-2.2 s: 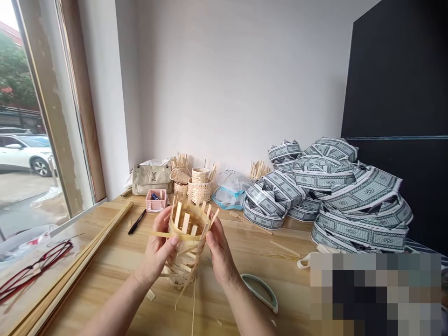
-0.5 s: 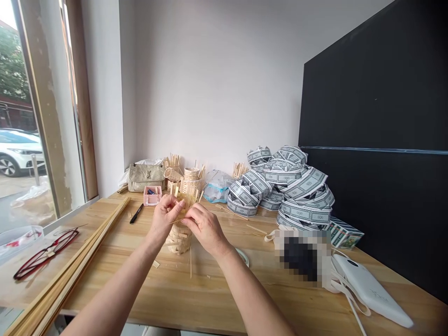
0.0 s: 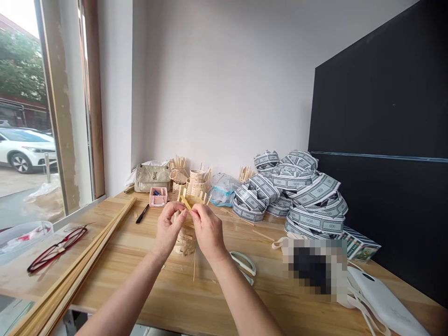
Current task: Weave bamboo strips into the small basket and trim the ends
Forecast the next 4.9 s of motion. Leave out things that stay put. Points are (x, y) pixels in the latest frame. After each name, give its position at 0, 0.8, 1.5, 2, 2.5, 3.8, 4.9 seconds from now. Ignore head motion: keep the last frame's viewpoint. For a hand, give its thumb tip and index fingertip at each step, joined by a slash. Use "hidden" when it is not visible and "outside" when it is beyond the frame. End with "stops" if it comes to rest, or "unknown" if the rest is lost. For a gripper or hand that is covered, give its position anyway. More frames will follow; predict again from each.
tall unfinished woven bamboo basket: (186, 231) (182, 226) (186, 222) (187, 223) (189, 224) (188, 226) (194, 231)
left hand: (186, 211)/(186, 213) (174, 204)/(168, 197) (177, 205)/(176, 207) (177, 207)/(177, 209) (177, 204)/(174, 191) (182, 203)/(183, 191) (188, 229)/(187, 195)
right hand: (193, 211)/(190, 215) (192, 209)/(185, 210) (206, 214)/(201, 208) (197, 207)/(197, 197) (197, 212)/(203, 198) (202, 208)/(203, 198) (218, 210)/(208, 202)

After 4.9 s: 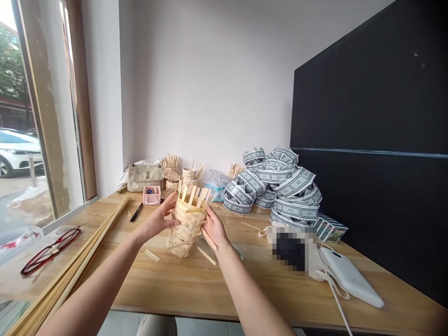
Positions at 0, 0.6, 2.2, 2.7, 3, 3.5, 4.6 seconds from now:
tall unfinished woven bamboo basket: (186, 224) (199, 229) (191, 192) (205, 197) (206, 198) (200, 197) (199, 201)
left hand: (181, 222)/(179, 192) (185, 219)/(177, 197) (191, 210)/(176, 187) (195, 217)/(189, 193) (190, 214)/(182, 194) (189, 214)/(180, 197) (187, 218)/(182, 198)
right hand: (208, 204)/(199, 197) (229, 211)/(218, 208) (198, 208)/(201, 192) (206, 206)/(208, 192) (215, 203)/(212, 194) (213, 203)/(209, 195) (212, 208)/(207, 196)

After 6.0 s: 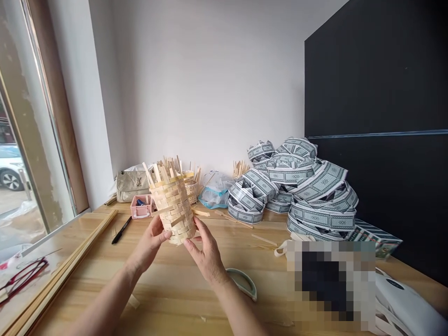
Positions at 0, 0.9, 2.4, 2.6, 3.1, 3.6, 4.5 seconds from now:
tall unfinished woven bamboo basket: (173, 207) (143, 204) (152, 210) (154, 211) (155, 210) (151, 209) (162, 212)
white-handled scissors: (239, 281) (219, 285) (192, 248) (193, 247) (191, 248) (194, 246) (194, 244)
left hand: (171, 230)/(173, 212) (130, 214)/(143, 205) (146, 222)/(153, 212) (147, 223)/(154, 212) (147, 224)/(154, 213) (144, 221)/(151, 211) (163, 227)/(168, 214)
right hand: (186, 239)/(192, 215) (235, 291)/(225, 282) (184, 251)/(187, 253) (185, 252)/(188, 257) (184, 254)/(187, 259) (187, 251)/(187, 246) (191, 249)/(191, 243)

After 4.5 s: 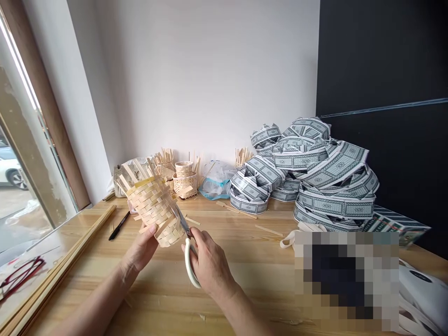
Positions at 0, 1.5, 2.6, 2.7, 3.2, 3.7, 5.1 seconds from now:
tall unfinished woven bamboo basket: (155, 207) (148, 207) (159, 212) (158, 211) (157, 210) (158, 212) (161, 221)
white-handled scissors: (189, 241) (186, 243) (189, 241) (189, 241) (193, 236) (196, 236) (191, 243)
left hand: (156, 223)/(163, 208) (154, 219)/(155, 206) (164, 226)/(159, 210) (163, 226)/(158, 210) (157, 222)/(161, 209) (148, 223)/(160, 216) (151, 234)/(165, 224)
right hand: (187, 245)/(188, 238) (187, 247)/(186, 237) (187, 243)/(188, 237) (186, 243)/(188, 237) (190, 239)/(192, 228) (193, 239)/(193, 232) (185, 246)/(189, 248)

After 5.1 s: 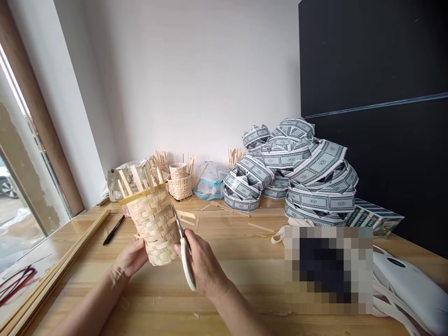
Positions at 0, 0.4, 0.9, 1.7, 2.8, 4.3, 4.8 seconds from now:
tall unfinished woven bamboo basket: (155, 223) (155, 223) (158, 223) (149, 215) (153, 217) stops
left hand: (145, 236)/(158, 226) (146, 236)/(159, 225) (147, 238)/(159, 221) (141, 229)/(153, 217) (146, 229)/(157, 218) stops
right hand: (178, 246)/(182, 248) (179, 245)/(181, 248) (179, 245)/(183, 247) (181, 240)/(181, 234) (178, 246)/(182, 238) (182, 246)/(178, 232) (178, 246)/(181, 244)

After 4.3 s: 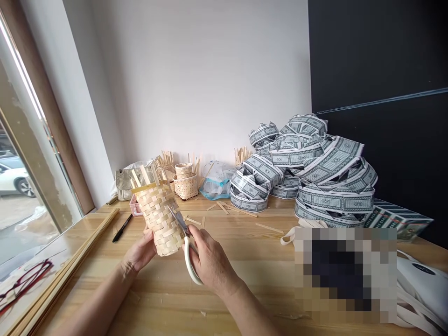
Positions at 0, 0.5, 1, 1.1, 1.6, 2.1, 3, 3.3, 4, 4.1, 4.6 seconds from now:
tall unfinished woven bamboo basket: (160, 216) (160, 217) (161, 217) (158, 215) (164, 223) (165, 223) (174, 229) (179, 230) (180, 232) (180, 230) (169, 229)
white-handled scissors: (188, 240) (188, 241) (190, 242) (189, 240) (193, 234) (194, 232) (198, 231) (202, 229) (204, 227) (204, 227) (219, 221)
left hand: (153, 229)/(163, 216) (154, 230)/(162, 219) (153, 228)/(162, 217) (150, 227)/(160, 214) (148, 231)/(164, 228) (156, 237)/(166, 224) (171, 245)/(177, 223) (178, 248)/(180, 223) (178, 249)/(179, 221) (176, 247)/(179, 222) (152, 223)/(172, 230)
right hand: (188, 244)/(185, 231) (184, 244)/(187, 243) (185, 245)/(189, 248) (186, 244)/(188, 247) (189, 242)/(190, 226) (193, 237)/(195, 222) (193, 234)/(194, 233) (196, 231)/(198, 232) (197, 229)/(198, 232) (197, 228)/(198, 228) (207, 223)/(211, 214)

